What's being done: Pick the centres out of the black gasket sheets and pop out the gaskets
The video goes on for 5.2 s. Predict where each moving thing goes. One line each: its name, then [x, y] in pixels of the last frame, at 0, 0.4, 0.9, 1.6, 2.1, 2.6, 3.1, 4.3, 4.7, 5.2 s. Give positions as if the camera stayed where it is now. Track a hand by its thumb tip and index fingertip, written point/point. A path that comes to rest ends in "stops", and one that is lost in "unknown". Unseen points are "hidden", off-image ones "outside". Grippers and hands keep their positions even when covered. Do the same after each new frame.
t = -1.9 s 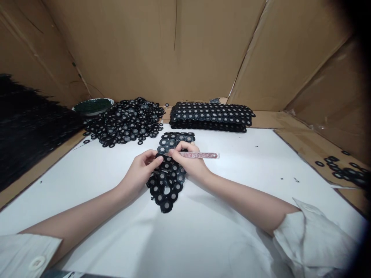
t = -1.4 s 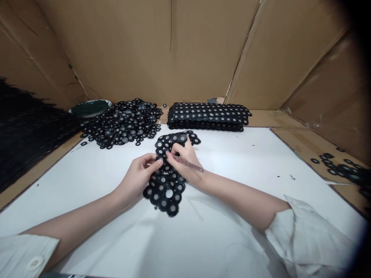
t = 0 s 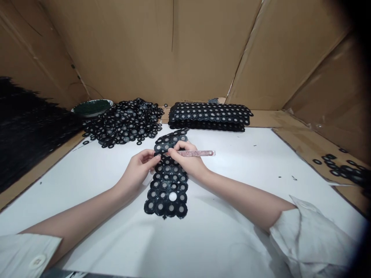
black rubber gasket sheet: [168, 175] [168, 177] [169, 178] [169, 178] [162, 181] [160, 183] [157, 180] [154, 179] stops
slim pink metal picking tool: [192, 154] [188, 160] [196, 149] [189, 160] [196, 147] [191, 161] [194, 146] [195, 155] [193, 167] [197, 151]
left hand: [162, 156]/[161, 158] [166, 160]/[165, 166] [162, 156]/[159, 157] [167, 161]/[168, 164] [164, 155]/[166, 153] [164, 160]/[164, 156] [163, 156]/[162, 150] [163, 156]/[165, 151] [164, 160]/[166, 151] [160, 152]/[162, 150]
right hand: [171, 149]/[177, 156] [170, 153]/[176, 159] [175, 150]/[183, 154] [170, 153]/[176, 158] [173, 146]/[183, 152] [170, 156]/[177, 159] [172, 147]/[181, 151] [171, 149]/[173, 157] [169, 158]/[174, 162] [174, 143]/[179, 153]

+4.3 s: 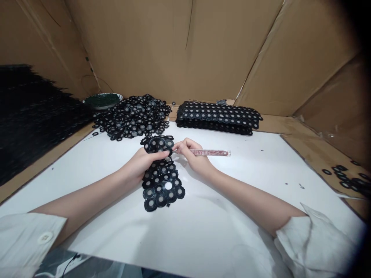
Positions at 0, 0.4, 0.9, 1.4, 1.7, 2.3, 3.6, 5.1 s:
black rubber gasket sheet: [161, 173] [161, 173] [160, 172] [160, 172] [161, 173] [161, 171] [164, 168] [169, 168]
slim pink metal picking tool: [203, 153] [200, 165] [205, 149] [206, 154] [204, 164] [203, 148] [200, 149] [203, 152]
left hand: [171, 152]/[172, 147] [172, 155]/[173, 147] [168, 148]/[169, 145] [171, 150]/[172, 144] [173, 152]/[176, 145] [166, 146]/[169, 143] [166, 147]/[168, 145] [169, 150]/[165, 158]
right hand: [179, 145]/[180, 153] [176, 153]/[181, 158] [183, 139]/[186, 150] [181, 143]/[181, 151] [181, 147]/[181, 154] [182, 138]/[181, 147] [181, 139]/[181, 149] [177, 145]/[184, 151]

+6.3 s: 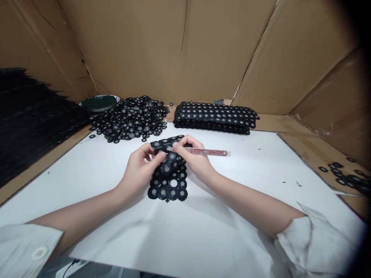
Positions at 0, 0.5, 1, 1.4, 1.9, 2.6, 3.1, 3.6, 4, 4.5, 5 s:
black rubber gasket sheet: [168, 166] [169, 168] [170, 170] [170, 170] [170, 165] [169, 166] [168, 161] [168, 163] [162, 153] stops
slim pink metal picking tool: [200, 151] [200, 156] [200, 153] [201, 153] [202, 155] [200, 161] [205, 150] [204, 164] [204, 153] [204, 151] [203, 156]
left hand: [165, 152]/[161, 157] [169, 155]/[167, 156] [170, 155]/[172, 153] [170, 155]/[170, 155] [167, 151]/[168, 152] [168, 156]/[170, 159] [166, 150]/[168, 144] [168, 152]/[170, 144] [169, 153]/[168, 146] [167, 152]/[169, 147] [166, 154]/[168, 149]
right hand: [175, 144]/[180, 151] [174, 150]/[178, 142] [175, 148]/[179, 144] [176, 148]/[179, 144] [176, 148]/[179, 141] [176, 151]/[177, 140] [181, 141]/[184, 136] [176, 150]/[178, 139] [178, 144]/[181, 139] [184, 138]/[183, 144] [178, 144]/[183, 152]

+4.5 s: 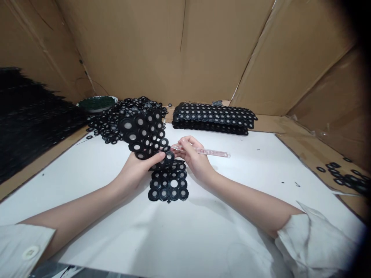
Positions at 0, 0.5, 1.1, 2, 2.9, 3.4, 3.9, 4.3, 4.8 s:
black rubber gasket sheet: [161, 153] [160, 153] [161, 155] [168, 166] [168, 163] [168, 164] [166, 164] [166, 164] [163, 161]
slim pink metal picking tool: [202, 152] [202, 157] [200, 158] [203, 155] [205, 155] [205, 163] [204, 150] [206, 156] [202, 154]
left hand: [166, 153]/[167, 148] [165, 155]/[167, 150] [165, 155]/[169, 150] [166, 153]/[170, 150] [168, 155]/[169, 150] [169, 157]/[173, 158] [166, 155]/[171, 144] [165, 154]/[169, 145] [168, 156]/[170, 150]
right hand: [182, 139]/[181, 145] [176, 145]/[181, 153] [176, 146]/[181, 155] [174, 147]/[178, 155] [177, 146]/[182, 150] [175, 153]/[178, 143] [177, 145]/[186, 134] [176, 148]/[184, 137] [175, 147]/[181, 140]

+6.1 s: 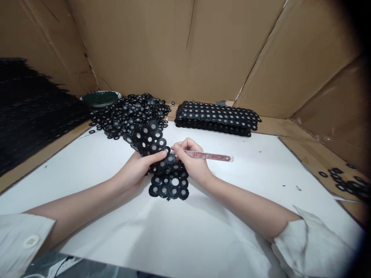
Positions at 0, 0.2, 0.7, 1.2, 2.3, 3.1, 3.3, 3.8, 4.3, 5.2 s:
black rubber gasket sheet: [164, 159] [165, 161] [166, 162] stops
slim pink metal picking tool: [205, 156] [202, 158] [204, 153] [203, 155] [199, 163] [203, 151] [200, 155] [203, 149] [203, 152] [200, 155]
left hand: [167, 152]/[168, 150] [168, 155]/[169, 152] [166, 149]/[170, 147] [167, 150]/[164, 155] [167, 154]/[168, 163] [166, 148]/[168, 152] [169, 155]/[169, 154] [168, 150]/[167, 148] [166, 152]/[165, 145] [168, 154]/[168, 152]

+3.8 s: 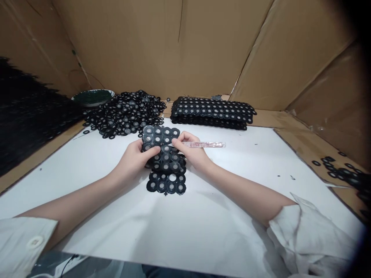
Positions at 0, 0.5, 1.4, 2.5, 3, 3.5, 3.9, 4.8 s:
slim pink metal picking tool: [199, 144] [199, 147] [196, 151] [198, 145] [198, 151] [204, 147] [207, 148] [198, 148]
left hand: [164, 148]/[163, 146] [163, 149]/[161, 143] [165, 152]/[165, 149] [164, 149]/[165, 147] [166, 153]/[167, 150] [167, 152]/[169, 147] [164, 146]/[165, 145] [165, 149]/[168, 151]
right hand: [172, 141]/[179, 148] [171, 142]/[179, 148] [170, 148]/[178, 152] [172, 140]/[179, 148] [170, 145]/[177, 150] [178, 137]/[183, 146] [179, 136]/[183, 147] [172, 143]/[177, 149]

